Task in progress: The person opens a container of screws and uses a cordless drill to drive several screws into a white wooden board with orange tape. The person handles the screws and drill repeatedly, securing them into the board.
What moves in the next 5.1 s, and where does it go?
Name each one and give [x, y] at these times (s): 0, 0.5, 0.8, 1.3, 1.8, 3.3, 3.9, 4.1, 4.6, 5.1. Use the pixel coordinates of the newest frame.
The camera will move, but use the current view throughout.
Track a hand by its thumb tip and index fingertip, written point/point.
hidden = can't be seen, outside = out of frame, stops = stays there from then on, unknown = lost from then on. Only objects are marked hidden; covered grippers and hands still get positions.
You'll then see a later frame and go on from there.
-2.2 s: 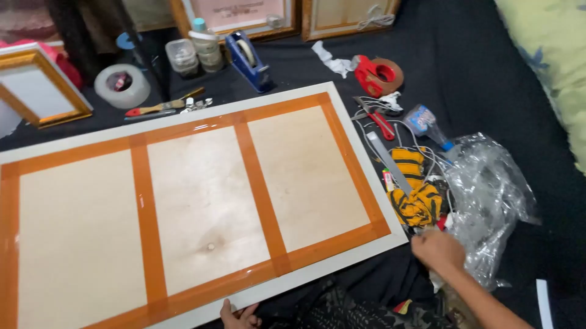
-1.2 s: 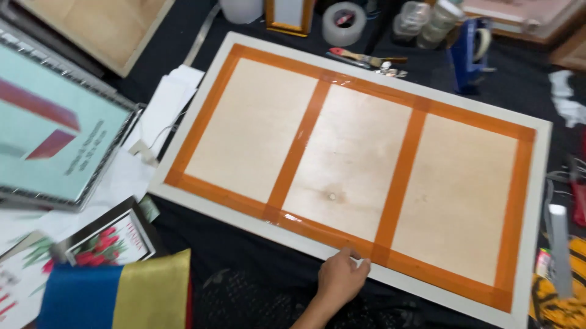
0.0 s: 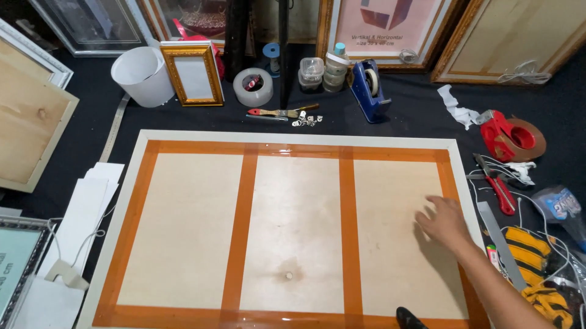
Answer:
clear tub of metal hangers: [311, 70] [311, 70] [311, 70] [312, 71] [309, 98] [284, 228] [302, 255] [299, 257] [293, 253] [290, 253]
clear lid with tape scrap: [311, 67] [311, 67] [311, 67] [312, 68] [309, 95] [284, 223] [300, 251] [297, 253] [318, 230] [336, 226]
right hand: [417, 213]/[428, 199] [324, 110]/[340, 94] [318, 124]/[340, 98] [310, 120]/[338, 99] [319, 132]/[338, 102] [314, 151]/[323, 124] [299, 279]/[299, 238] [298, 272]/[300, 242] [317, 229]/[307, 213] [309, 248]/[302, 239]

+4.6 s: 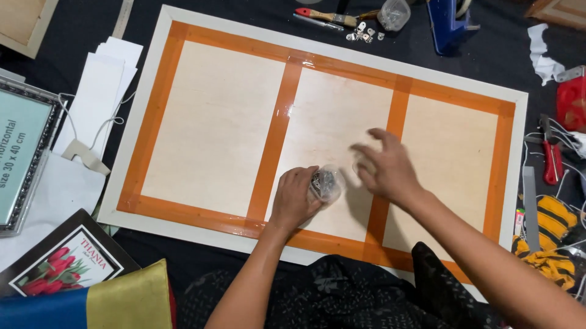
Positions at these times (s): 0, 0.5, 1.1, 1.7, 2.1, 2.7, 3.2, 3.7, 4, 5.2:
clear tub of screws: [394, 15] [394, 15] [394, 15] [394, 15] [394, 15] [394, 15] [394, 15] [393, 14] [399, 21] [286, 151]
clear lid with tape scrap: [364, 167] [381, 171] stops
clear square lid: [395, 13] [395, 13] [395, 13] [395, 13] [395, 13] [395, 13] [395, 13] [393, 12] [400, 20] [323, 124]
metal D-ring hanger: hidden hidden [339, 177] [316, 181] [302, 176] [304, 168] [298, 163] [294, 171] [291, 166] hidden
metal D-ring hanger: hidden hidden hidden hidden hidden hidden [343, 159] [295, 159] [291, 169] [291, 169]
left hand: [323, 198]/[316, 168] [325, 197]/[318, 168] [319, 195]/[309, 164] [318, 183]/[316, 180] [298, 171]/[306, 172] [297, 169]/[303, 169] [290, 163]/[298, 168] [288, 158]/[292, 161] [278, 151]/[263, 135] [291, 165]/[271, 141]
right hand: [361, 166]/[354, 147] [347, 184]/[341, 173] [351, 178]/[348, 179] [333, 175]/[332, 177] [330, 173]/[328, 170] [334, 164]/[334, 161] [347, 160]/[339, 155] [388, 28]/[406, 2] [391, 30]/[416, 5] [319, 120]/[321, 100]

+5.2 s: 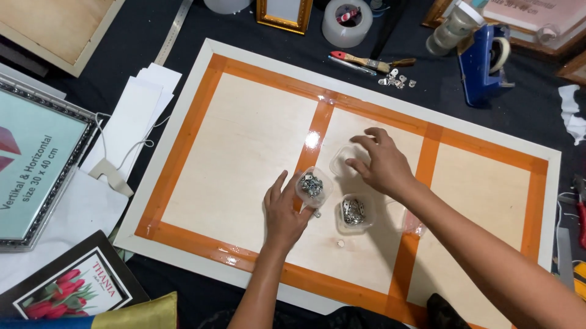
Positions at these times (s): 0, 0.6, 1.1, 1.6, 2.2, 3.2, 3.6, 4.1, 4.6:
clear tub of screws: [312, 187] [310, 189] [294, 189] stops
metal D-ring hanger: hidden hidden hidden hidden hidden [263, 304] [261, 295] [259, 285] hidden
left hand: [317, 204]/[299, 176] [308, 203]/[306, 174] [320, 197]/[306, 179] [257, 202]/[252, 197] [263, 302]/[250, 291] [262, 292]/[264, 304] [258, 284]/[254, 286] [258, 275]/[250, 275] unknown
right hand: [350, 161]/[354, 141] [315, 191]/[313, 187] [327, 180]/[324, 183] [316, 215]/[322, 211] [326, 220]/[335, 222] [271, 310]/[265, 301] [264, 296]/[268, 292] [259, 285]/[266, 288] [366, 306]/[361, 299]

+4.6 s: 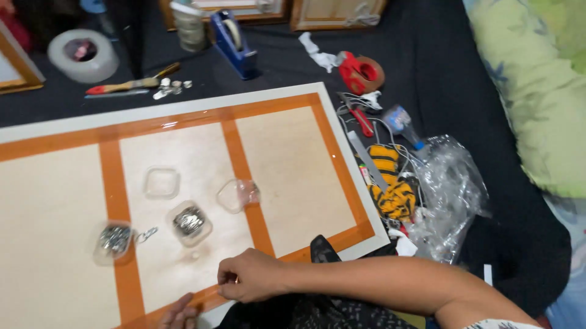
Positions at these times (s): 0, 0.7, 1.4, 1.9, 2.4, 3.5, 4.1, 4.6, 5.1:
black cordless drill: hidden [425, 194] [425, 182] [419, 152] [412, 119] [282, 254] [272, 274] [237, 305] [213, 325]
right hand: [221, 292]/[224, 288] [425, 201]/[437, 187] [428, 194]/[424, 189] unknown

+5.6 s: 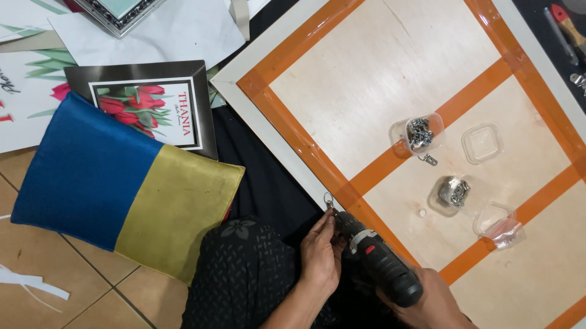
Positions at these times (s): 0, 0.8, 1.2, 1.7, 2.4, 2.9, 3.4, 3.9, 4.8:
black cordless drill: [380, 260] [378, 253] [382, 246] [378, 241] stops
left hand: [331, 218]/[332, 208] [329, 214]/[334, 207] [325, 203]/[315, 199] [327, 196]/[321, 194] [328, 193]/[326, 200] [326, 193]/[325, 201] [326, 195]/[320, 204] [325, 195]/[323, 203] [321, 197]/[316, 202]
right hand: [379, 293]/[384, 279] [379, 284]/[382, 270] [388, 277]/[401, 281] [383, 277]/[383, 277] [382, 277]/[369, 261] [382, 274]/[381, 273] [382, 276]/[381, 273] [376, 269]/[385, 256] [378, 269]/[386, 256]

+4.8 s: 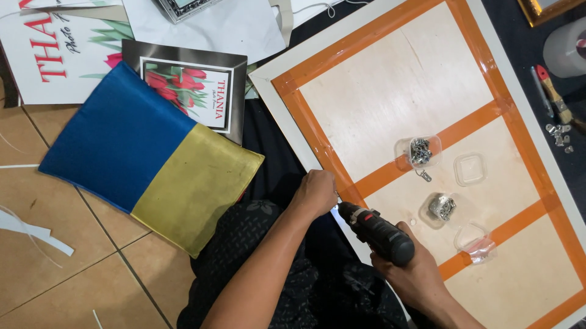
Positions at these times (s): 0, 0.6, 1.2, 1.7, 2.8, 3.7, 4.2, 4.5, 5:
black cordless drill: [378, 233] [379, 233] [376, 234] [380, 233] [456, 290] [456, 266] [461, 268] [470, 281] [467, 288]
left hand: [329, 194]/[326, 196] [331, 194]/[328, 196] [331, 194]/[329, 199] [338, 193]/[338, 195] [407, 158]/[410, 149] [408, 153]/[410, 150] [447, 165]/[450, 160] [447, 175]/[445, 176] [446, 206]/[446, 203]
right hand: [376, 258]/[385, 248] [377, 257]/[387, 249] [377, 258]/[391, 250] [390, 263]/[387, 242] [443, 306]/[444, 285] [441, 280]/[441, 264] [445, 283]/[446, 263] [443, 292]/[454, 286] [441, 297]/[447, 289]

